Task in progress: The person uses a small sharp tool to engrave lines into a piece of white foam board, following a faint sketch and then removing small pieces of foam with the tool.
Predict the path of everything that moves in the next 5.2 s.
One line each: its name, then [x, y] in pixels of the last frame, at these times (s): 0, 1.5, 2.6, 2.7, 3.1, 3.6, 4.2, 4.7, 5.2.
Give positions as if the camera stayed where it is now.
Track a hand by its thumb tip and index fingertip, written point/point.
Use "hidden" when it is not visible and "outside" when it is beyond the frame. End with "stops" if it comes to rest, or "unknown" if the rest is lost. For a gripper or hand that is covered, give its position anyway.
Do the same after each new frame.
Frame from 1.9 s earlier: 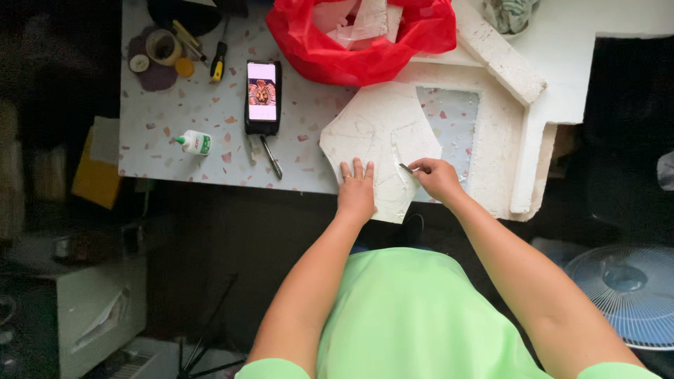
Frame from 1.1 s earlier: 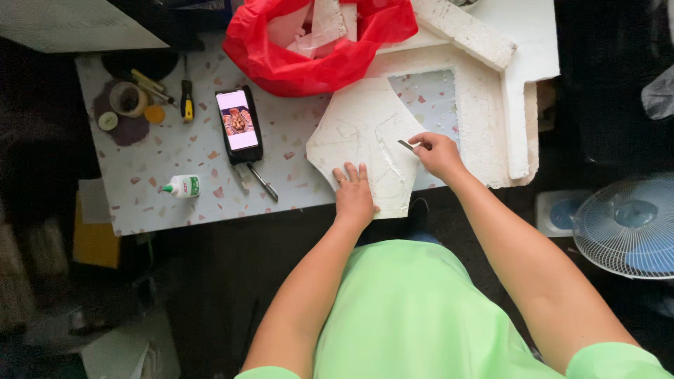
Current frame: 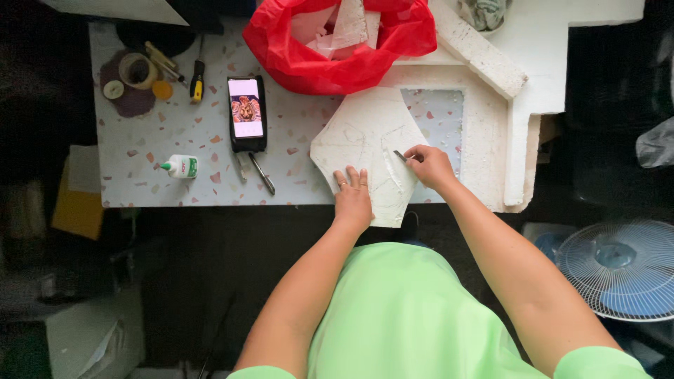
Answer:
small metal cutter blade: [402, 157] [402, 151] [395, 143] stops
left hand: [371, 218]/[360, 172] [359, 202]/[362, 173] stops
right hand: [408, 164]/[405, 157] [413, 159]/[404, 151] [407, 142]/[396, 139] [408, 140]/[396, 137] [407, 142]/[396, 138] stops

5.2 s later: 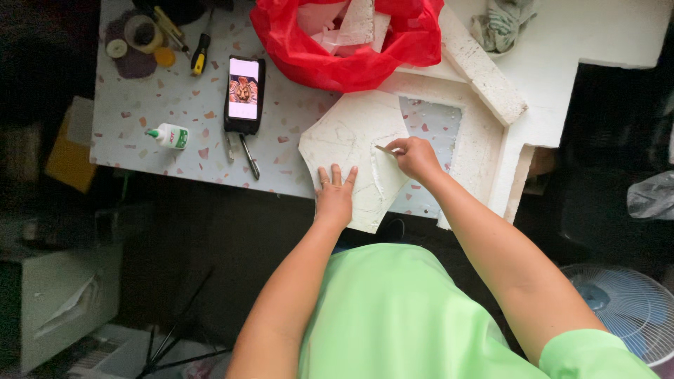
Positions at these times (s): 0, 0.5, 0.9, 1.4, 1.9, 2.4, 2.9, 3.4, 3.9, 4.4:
small metal cutter blade: [385, 149] [385, 152] [385, 155] [386, 155] [387, 159] [386, 159] [388, 164] [391, 166] [393, 172] [393, 178]
left hand: [338, 204]/[353, 169] [338, 204]/[352, 170] [337, 204]/[352, 170] [338, 206]/[352, 170] [337, 205]/[352, 171] [337, 205]/[353, 171] [352, 220]/[353, 171] [359, 220]/[353, 170] stops
right hand: [395, 153]/[386, 148] [394, 156]/[385, 152] [394, 160]/[386, 154] [393, 163]/[386, 156] [395, 164]/[386, 158] [395, 166]/[388, 162] [395, 170]/[388, 166] [395, 171]/[388, 169] [396, 177]/[389, 174] [396, 184]/[389, 180]

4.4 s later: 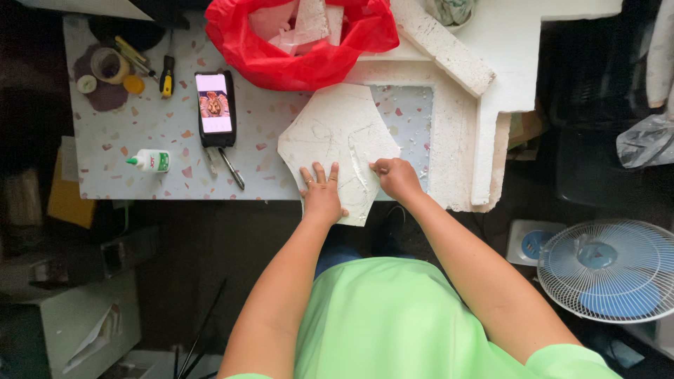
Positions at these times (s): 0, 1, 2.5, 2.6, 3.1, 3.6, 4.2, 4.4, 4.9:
small metal cutter blade: [374, 166] [374, 186] [373, 155] [372, 150] [369, 146] [370, 154] [369, 155] [370, 157] [371, 164]
left hand: [346, 213]/[333, 165] [346, 215]/[332, 165] [357, 198]/[335, 166] [360, 190]/[339, 160] [370, 173]/[342, 159] [366, 173]/[343, 159] [349, 181]/[340, 156] stops
right hand: [377, 171]/[370, 169] [378, 192]/[371, 187] [384, 163]/[375, 155] [382, 158]/[373, 150] [381, 150]/[373, 146] [382, 157]/[373, 153] [376, 157]/[369, 154] [377, 159]/[370, 157] [376, 164]/[369, 164]

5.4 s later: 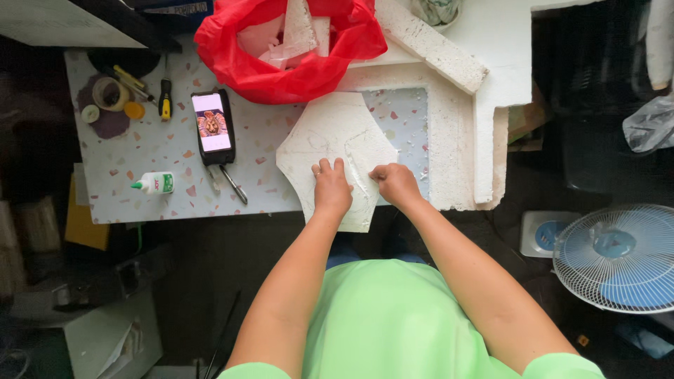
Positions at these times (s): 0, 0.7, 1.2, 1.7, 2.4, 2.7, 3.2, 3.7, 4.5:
small metal cutter blade: [372, 176] [378, 195] [376, 193] [375, 184] [376, 187] [370, 167] [364, 158] [367, 168] [373, 188]
left hand: [349, 188]/[337, 164] [349, 189]/[338, 166] [349, 189]/[339, 168] [362, 187]/[349, 180] [367, 175]/[347, 174] [366, 174]/[347, 173] [366, 174]/[346, 173] [365, 175]/[346, 173] [364, 176]/[352, 179]
right hand: [376, 178]/[370, 177] [379, 198]/[373, 195] [381, 195]/[374, 189] [385, 190]/[378, 186] [381, 191]/[377, 187] [381, 176]/[376, 170] [372, 162]/[367, 159] [371, 168]/[364, 165] [377, 191]/[370, 187]

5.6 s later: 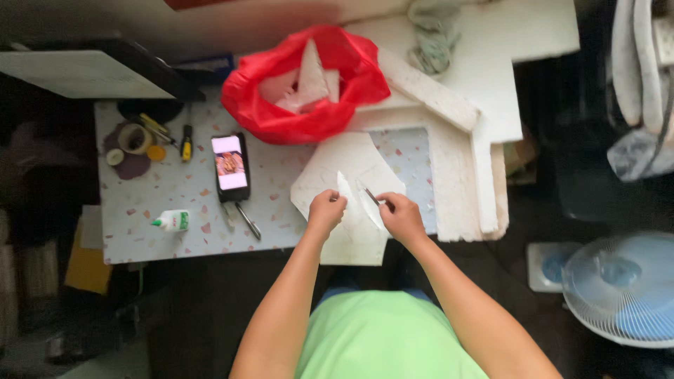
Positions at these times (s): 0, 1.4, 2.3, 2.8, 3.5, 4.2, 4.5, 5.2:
small metal cutter blade: [373, 197] [393, 224] [406, 209] [401, 197] [387, 185] [390, 212] [391, 201] [373, 199]
thin white foam sliver: [344, 191] [292, 87] [292, 87] [292, 87] [292, 87] [292, 87] [292, 87] hidden
left hand: [342, 201]/[342, 199] [364, 233]/[370, 214] [359, 244]/[349, 219] [369, 247]/[349, 222] [333, 260]/[312, 268] [311, 251]/[296, 252] [304, 251]/[274, 251] [355, 242]/[334, 209]
right hand: [382, 207]/[376, 199] [401, 234]/[397, 229] [414, 219]/[413, 215] [411, 202]/[409, 198] [393, 190]/[392, 185] [395, 218]/[395, 213] [401, 207]/[398, 203] [384, 200]/[379, 196]

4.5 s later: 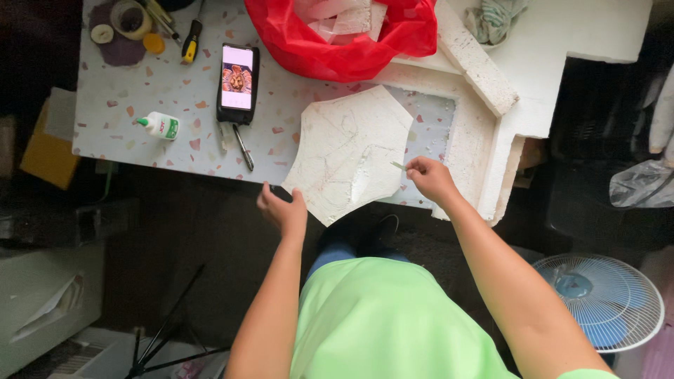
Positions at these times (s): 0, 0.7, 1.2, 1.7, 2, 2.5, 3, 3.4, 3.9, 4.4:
small metal cutter blade: [399, 166] [382, 159] [383, 157] [379, 160] [378, 159] [380, 162] [377, 164] [381, 164] [378, 167] [382, 169]
left hand: [298, 193]/[267, 186] [353, 197]/[339, 159] stops
right hand: [408, 174]/[406, 170] [394, 163]/[389, 158] [396, 160]/[391, 156] [391, 162]/[386, 158] [388, 162]/[383, 158] [389, 164]/[385, 160] [388, 172]/[383, 168] [393, 165]/[386, 163] [387, 167]/[382, 166] [386, 170]/[380, 170]

